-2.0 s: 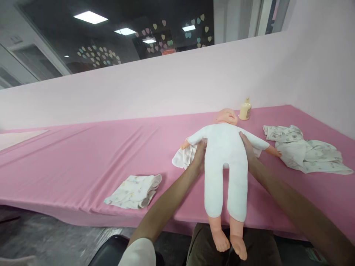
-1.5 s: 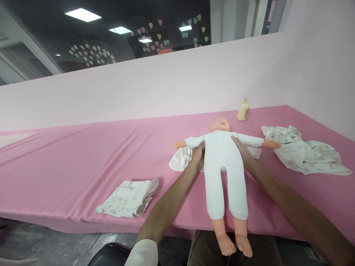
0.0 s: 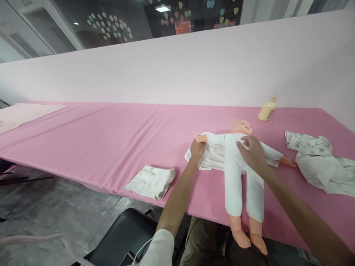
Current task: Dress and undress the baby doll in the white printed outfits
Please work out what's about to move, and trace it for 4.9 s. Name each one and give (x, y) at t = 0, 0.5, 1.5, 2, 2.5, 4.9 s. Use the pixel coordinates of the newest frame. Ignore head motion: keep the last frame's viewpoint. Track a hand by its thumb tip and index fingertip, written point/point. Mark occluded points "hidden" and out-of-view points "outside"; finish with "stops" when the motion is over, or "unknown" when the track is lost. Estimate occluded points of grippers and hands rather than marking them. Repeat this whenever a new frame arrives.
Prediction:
white printed baby shirt: (213, 157) (211, 153) (225, 146) (225, 140) (230, 140) (250, 141)
left hand: (206, 144)/(204, 142) (199, 143)/(197, 143) (226, 147)/(221, 146) (234, 154)/(231, 155) (239, 160)/(241, 159) (288, 147)/(283, 145)
right hand: (238, 143)/(239, 140) (208, 143)/(208, 138) (221, 136)/(217, 135) (230, 131)/(226, 133) (235, 133)/(231, 134) (280, 152)/(278, 157)

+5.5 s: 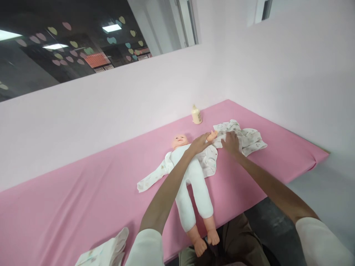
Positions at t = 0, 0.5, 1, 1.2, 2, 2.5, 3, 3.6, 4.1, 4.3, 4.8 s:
white printed baby shirt: (204, 160) (206, 162) (211, 158) (211, 158) (208, 158) (202, 158) (180, 162) (182, 167) stops
left hand: (213, 142)/(212, 136) (213, 140)/(209, 141) (212, 148)/(208, 148) (212, 151)/(210, 149) (203, 150)/(205, 148) (182, 167)/(178, 158) (175, 177)/(177, 173) (175, 156)/(172, 160) (172, 153)/(173, 154) stops
right hand: (222, 139)/(223, 137) (209, 144)/(210, 146) (216, 140)/(215, 139) (217, 139)/(215, 138) (209, 144)/(209, 144) (206, 164)/(208, 156) (189, 163)/(187, 160) (198, 159)/(194, 158) (187, 143)/(188, 148) (186, 148)/(186, 148) (185, 142)/(186, 145)

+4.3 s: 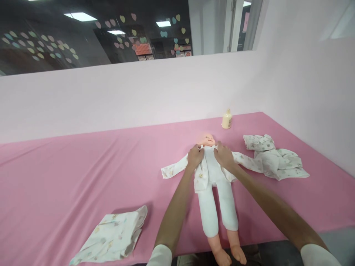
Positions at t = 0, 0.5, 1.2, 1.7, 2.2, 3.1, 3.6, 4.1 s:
right hand: (217, 149)/(216, 148) (216, 143)/(216, 146) (221, 146)/(219, 148) (219, 142)/(223, 145) (222, 144)/(224, 146) unknown

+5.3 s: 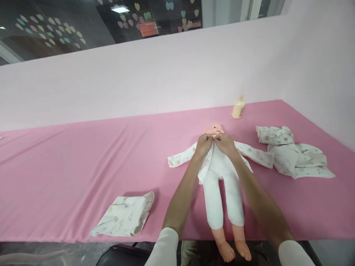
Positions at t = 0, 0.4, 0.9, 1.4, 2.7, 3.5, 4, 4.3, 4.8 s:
left hand: (211, 138)/(214, 140) (211, 140)/(216, 141) (211, 149)/(211, 151) (210, 149)/(211, 147) (213, 151)/(215, 148) (214, 152)/(217, 153) (214, 148)/(215, 154) (213, 148)/(216, 153) (214, 150)/(218, 149)
right hand: (216, 139)/(217, 144) (217, 140)/(214, 145) (224, 148)/(225, 146) (227, 148)/(225, 151) (222, 150)/(218, 150) (220, 152)/(215, 152) (220, 152)/(215, 155) (219, 150)/(215, 150) (217, 150)/(213, 147)

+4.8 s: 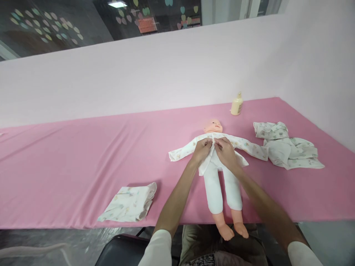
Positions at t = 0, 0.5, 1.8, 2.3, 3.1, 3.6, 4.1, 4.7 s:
left hand: (213, 143)/(217, 142) (209, 158)/(211, 158) (216, 155)/(219, 157) (216, 156)/(220, 158) (217, 155)/(217, 161) stops
right hand: (216, 143)/(212, 141) (229, 157)/(227, 160) (225, 157)/(219, 159) (221, 153)/(221, 154) (220, 157)/(218, 155) (220, 157)/(217, 155) (220, 158)/(217, 159) (221, 158)/(215, 155)

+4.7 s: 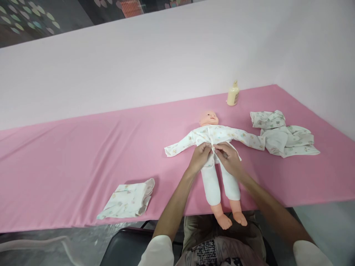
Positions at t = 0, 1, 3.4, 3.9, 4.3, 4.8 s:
baby doll: (216, 157) (216, 157) (209, 138) stops
white printed baby shirt: (214, 137) (217, 144) (208, 128) stops
white printed baby pants: (128, 199) (128, 199) (128, 199) (128, 199) (128, 199) (144, 186)
left hand: (212, 145)/(212, 152) (209, 167)/(212, 166) unknown
right hand: (217, 150)/(211, 147) (220, 159)/(219, 165) (217, 120)/(217, 120) (215, 122)/(216, 124) (222, 128)/(223, 129) (204, 145)/(201, 137)

